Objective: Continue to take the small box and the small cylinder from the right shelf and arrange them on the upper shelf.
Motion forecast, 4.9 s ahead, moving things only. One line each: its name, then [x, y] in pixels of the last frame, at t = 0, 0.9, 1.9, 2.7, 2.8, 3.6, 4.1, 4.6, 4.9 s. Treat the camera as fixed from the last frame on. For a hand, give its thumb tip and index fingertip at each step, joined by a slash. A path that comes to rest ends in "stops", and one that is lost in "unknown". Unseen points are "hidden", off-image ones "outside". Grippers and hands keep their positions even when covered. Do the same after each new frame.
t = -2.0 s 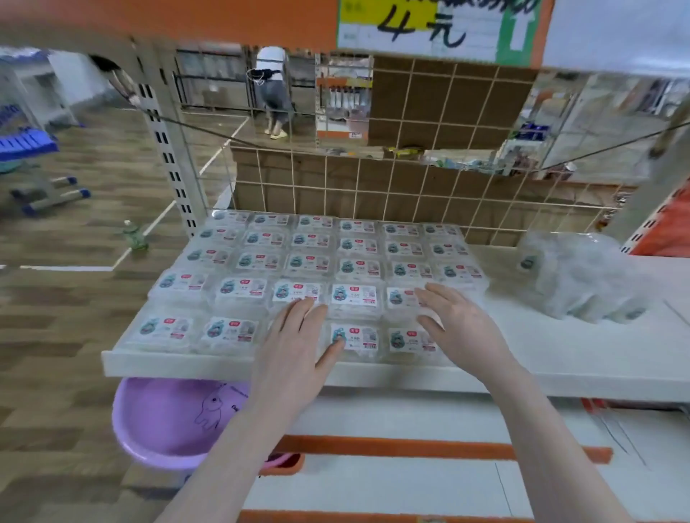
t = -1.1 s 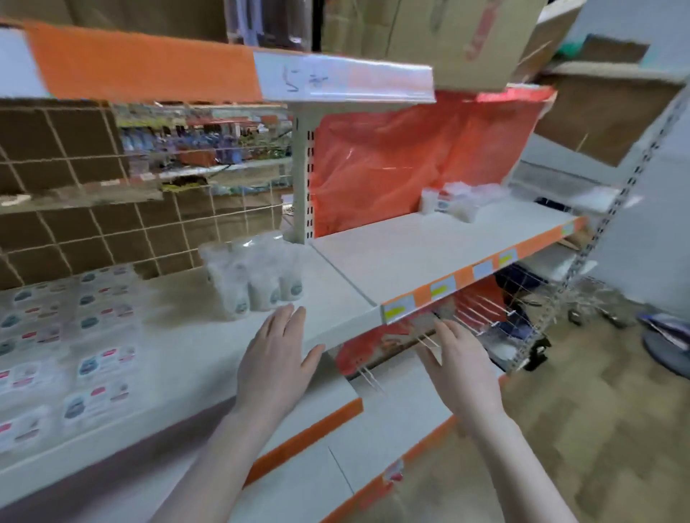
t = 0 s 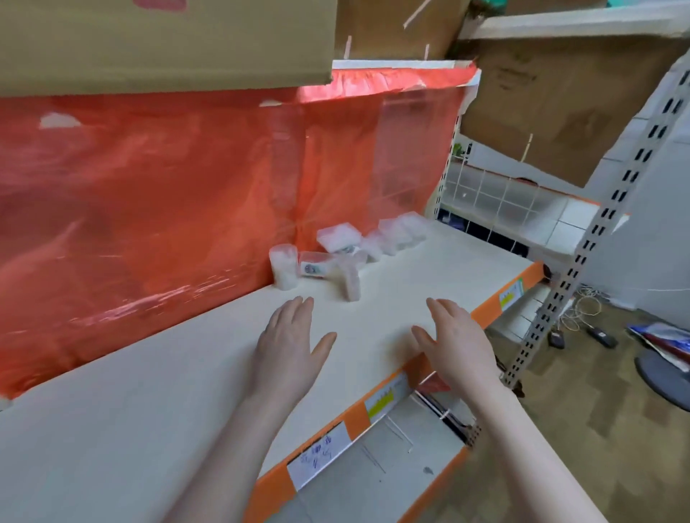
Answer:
small clear plastic box with label: [349, 280] [349, 280] [353, 287] [363, 289] [368, 291] outside hidden hidden hidden
small clear plastic box with label: [412, 224] [412, 224] [412, 227] [425, 230] [431, 233] [344, 408] outside hidden hidden
left hand: [330, 327]/[308, 291] [371, 270]/[344, 253] [360, 281]/[338, 276] [377, 288]/[363, 286] [381, 292]/[370, 289] outside unknown
right hand: [417, 327]/[430, 304] [426, 232]/[425, 224] [419, 237]/[415, 224] [432, 237]/[437, 230] [439, 241]/[445, 232] [360, 426]/[348, 389] outside unknown

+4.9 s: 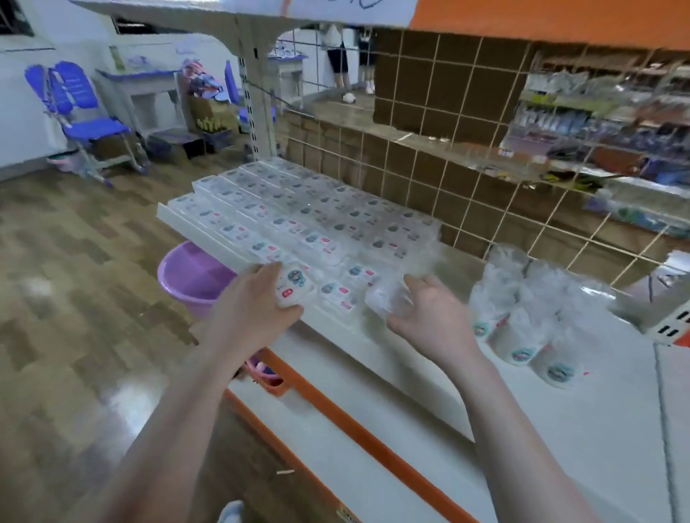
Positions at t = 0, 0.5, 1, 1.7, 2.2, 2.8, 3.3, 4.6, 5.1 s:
small clear plastic box with label: [291, 286] [303, 221] [301, 215] [302, 219] [307, 222] [290, 221] [231, 231] [184, 191] [186, 194]
small clear plastic box with label: [387, 298] [355, 270] [355, 258] [355, 259] [367, 280] [361, 262] [355, 254] hidden hidden
left hand: [299, 301]/[284, 262] [302, 235]/[308, 201] [301, 227]/[308, 200] [303, 231]/[306, 204] [309, 234]/[312, 206] [293, 233]/[293, 201] [236, 240]/[228, 211] [194, 198]/[180, 197] [192, 217]/[179, 204]
right hand: [390, 312]/[403, 282] [357, 287]/[376, 272] [350, 276]/[381, 246] [357, 283]/[385, 244] [367, 303]/[402, 273] [363, 280]/[371, 258] [347, 261]/[355, 242] [258, 195]/[269, 189] [260, 196]/[271, 190]

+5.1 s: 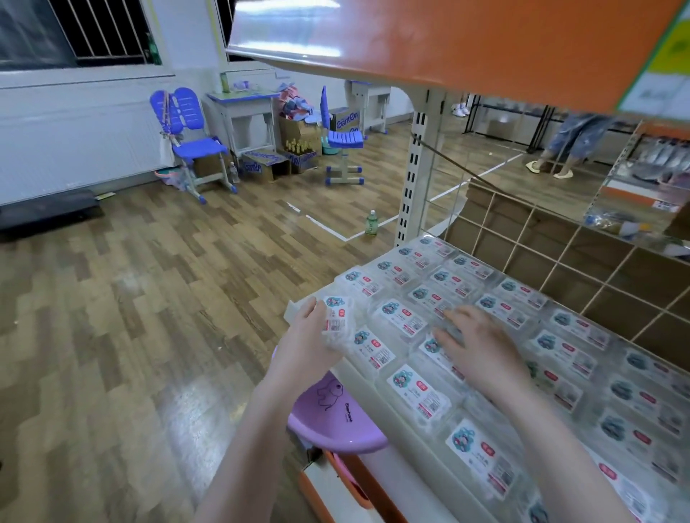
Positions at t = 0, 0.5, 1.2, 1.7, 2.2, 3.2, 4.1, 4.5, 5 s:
small clear plastic box with label: [335, 317] [338, 313] [337, 303] [325, 299] hidden hidden hidden hidden hidden
left hand: [336, 348]/[324, 331] [356, 326]/[328, 296] [361, 311]/[323, 290] [423, 338]/[406, 288] outside unknown
right hand: [435, 324]/[443, 307] [435, 324]/[442, 303] [436, 325]/[443, 311] [560, 433]/[595, 417] unknown

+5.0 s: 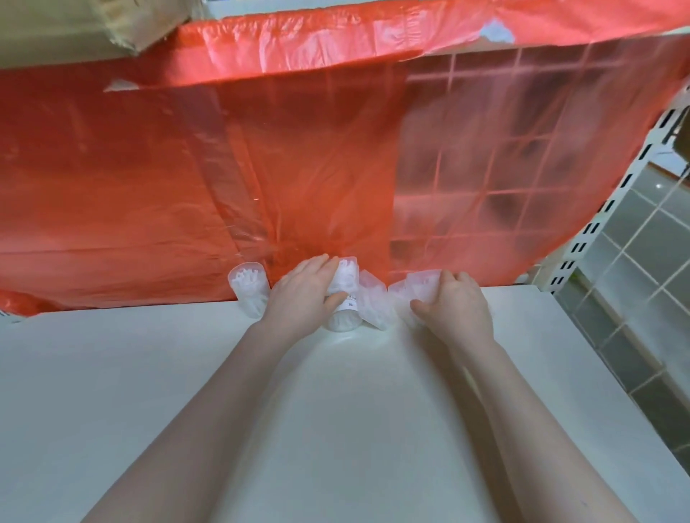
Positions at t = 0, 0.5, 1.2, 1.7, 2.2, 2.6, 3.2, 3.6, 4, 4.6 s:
small clear plastic box with label: [341, 275] [343, 282] [237, 379] outside outside outside outside outside outside outside
small clear plastic box with label: [424, 288] [422, 292] [366, 355] outside outside outside outside outside outside outside
left hand: [345, 286]/[337, 249] [350, 294]/[331, 271] [248, 401]/[231, 351] outside outside outside outside outside outside outside
right hand: [417, 300]/[440, 289] [418, 306]/[437, 291] [373, 376]/[376, 330] outside outside outside outside outside outside outside

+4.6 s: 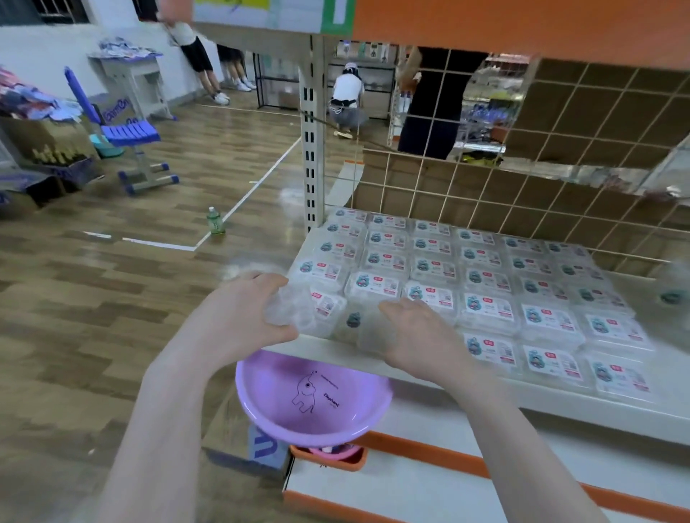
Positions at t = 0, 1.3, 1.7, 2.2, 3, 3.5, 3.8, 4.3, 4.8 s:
small clear plastic box with label: [290, 307] [298, 303] [295, 301] [298, 301] [290, 307] [303, 307] [292, 309] [278, 299] [284, 304]
small clear plastic box with label: [376, 330] [405, 334] [428, 270] [429, 276] [432, 265] [434, 279] [418, 272] [367, 311] [356, 311]
left hand: [299, 325]/[290, 270] [305, 321]/[302, 271] [303, 318]/[297, 269] [308, 314]/[301, 265] [303, 321]/[293, 274] [314, 321]/[304, 275] [303, 322]/[294, 277] [286, 316]/[281, 267] [286, 320]/[291, 270]
right hand: [387, 345]/[382, 315] [416, 362]/[430, 306] [428, 289]/[452, 248] [439, 306]/[433, 242] [428, 291]/[411, 245] [444, 303]/[401, 260] [421, 291]/[390, 251] [370, 329]/[371, 294] [378, 335]/[388, 298]

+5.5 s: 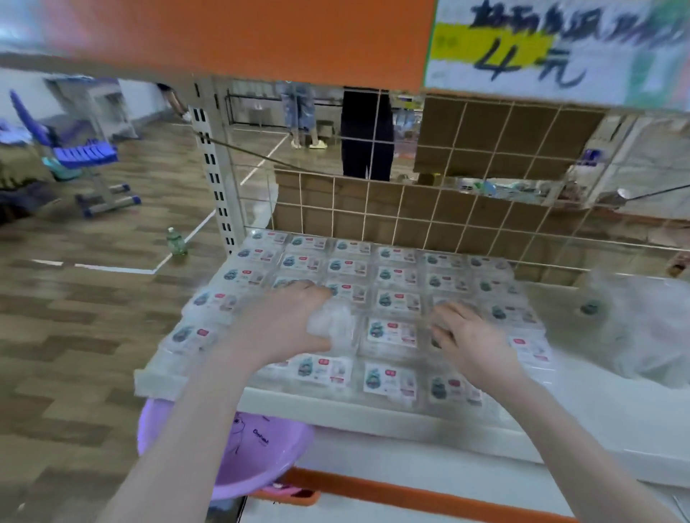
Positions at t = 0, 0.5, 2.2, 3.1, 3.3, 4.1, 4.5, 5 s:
small clear plastic box with label: [331, 325] [360, 329] [347, 304] [347, 312] [351, 334] [345, 364] [332, 363] [319, 361]
left hand: [333, 334]/[337, 282] [362, 348]/[368, 298] [344, 332]/[365, 281] [354, 333]/[371, 288] [363, 361]/[370, 308] [355, 387]/[360, 331] [342, 384]/[345, 333] [413, 429]/[416, 376]
right hand: [429, 325]/[428, 310] [439, 326]/[436, 311] [438, 324]/[437, 307] [439, 322]/[438, 304] [445, 323]/[445, 306] [455, 336]/[455, 317] [467, 365]/[477, 346] [599, 511]/[635, 492]

